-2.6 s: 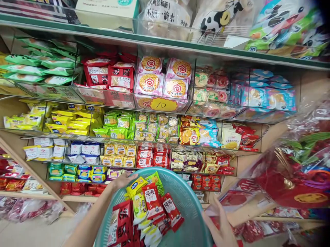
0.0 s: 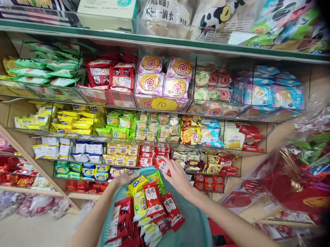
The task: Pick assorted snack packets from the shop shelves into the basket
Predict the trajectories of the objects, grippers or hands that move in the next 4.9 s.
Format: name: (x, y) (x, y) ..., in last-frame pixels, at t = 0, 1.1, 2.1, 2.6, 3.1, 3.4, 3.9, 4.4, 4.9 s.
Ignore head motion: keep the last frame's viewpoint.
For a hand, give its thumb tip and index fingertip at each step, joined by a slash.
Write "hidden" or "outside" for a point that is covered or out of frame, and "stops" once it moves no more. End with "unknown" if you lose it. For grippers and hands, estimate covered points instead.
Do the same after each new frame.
teal plastic basket: hidden (155, 219) (156, 205) (155, 201) (156, 203) (156, 205) (155, 216) (155, 220) (155, 221)
red and white snack packet: (164, 167) (169, 200) (169, 199) (169, 199) (169, 198) (169, 198) (169, 199) hidden hidden
red and white snack packet: hidden hidden hidden hidden hidden (160, 157) (173, 168) (169, 196) (167, 196)
right hand: (163, 168)/(161, 155) (177, 224)/(166, 193) (160, 156)/(157, 148) (165, 153)/(161, 147) (166, 153)/(161, 147) (165, 154)/(162, 150) (174, 171)/(171, 165) (169, 194)/(167, 191) (168, 187)/(170, 181)

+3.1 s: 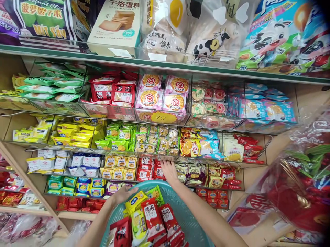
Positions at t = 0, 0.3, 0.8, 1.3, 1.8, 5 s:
teal plastic basket: (155, 226) (156, 228) (154, 242) outside outside outside
red and white snack packet: hidden (160, 171) (173, 184) (170, 218) (168, 217) (172, 214)
right hand: (166, 166)/(160, 161) (165, 167)/(161, 164) (174, 188)/(171, 180) (170, 214)/(168, 211) (169, 206)/(170, 199) outside

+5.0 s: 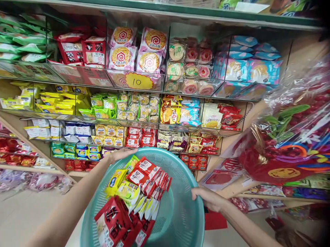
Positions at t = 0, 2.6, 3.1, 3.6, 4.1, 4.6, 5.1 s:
teal plastic basket: (144, 204) (158, 183) (162, 171) (163, 175) (163, 172) (158, 177) (157, 177)
red and white snack packet: (147, 167) (145, 166) (147, 163) (149, 164) (148, 162) (143, 164) (142, 164)
left hand: (138, 151)/(139, 156) (151, 148)/(146, 154) (154, 146)/(151, 153) (154, 147)/(151, 154) (153, 145)/(151, 152) (148, 147)/(146, 154) (147, 146)/(145, 152)

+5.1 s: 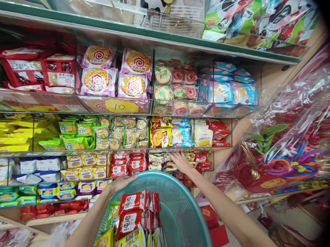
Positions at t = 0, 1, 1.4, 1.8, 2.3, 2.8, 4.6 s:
teal plastic basket: (154, 218) hidden hidden (148, 239) (146, 239) (150, 221) (144, 217)
red and white snack packet: (133, 202) hidden hidden (134, 200) (134, 198) (131, 197) (125, 205)
purple and cream snack packet: hidden (177, 162) (182, 187) (178, 204) (174, 229) (174, 244) (165, 238)
right hand: (171, 163)/(167, 153) (180, 167)/(177, 159) (182, 189)/(180, 181) unknown

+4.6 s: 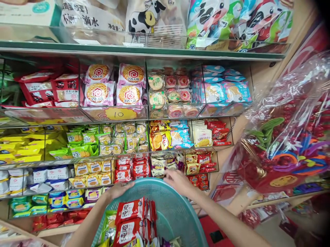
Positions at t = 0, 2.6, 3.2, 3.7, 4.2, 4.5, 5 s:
teal plastic basket: (150, 222) (144, 231) (140, 238) (146, 236) (141, 239) (142, 235) (143, 235)
red and white snack packet: (130, 209) (126, 206) (123, 214) (129, 212) (122, 218) (123, 217) (125, 215)
purple and cream snack packet: (172, 167) outside outside outside outside outside outside
left hand: (136, 183)/(133, 194) (129, 180)/(128, 189) (128, 186)/(127, 195) (132, 185)/(128, 196) (126, 191)/(122, 202) (126, 189)/(123, 201) (126, 190)/(123, 198)
right hand: (165, 181)/(162, 178) outside/(169, 230) outside outside/(161, 235) (171, 163)/(166, 156) stops

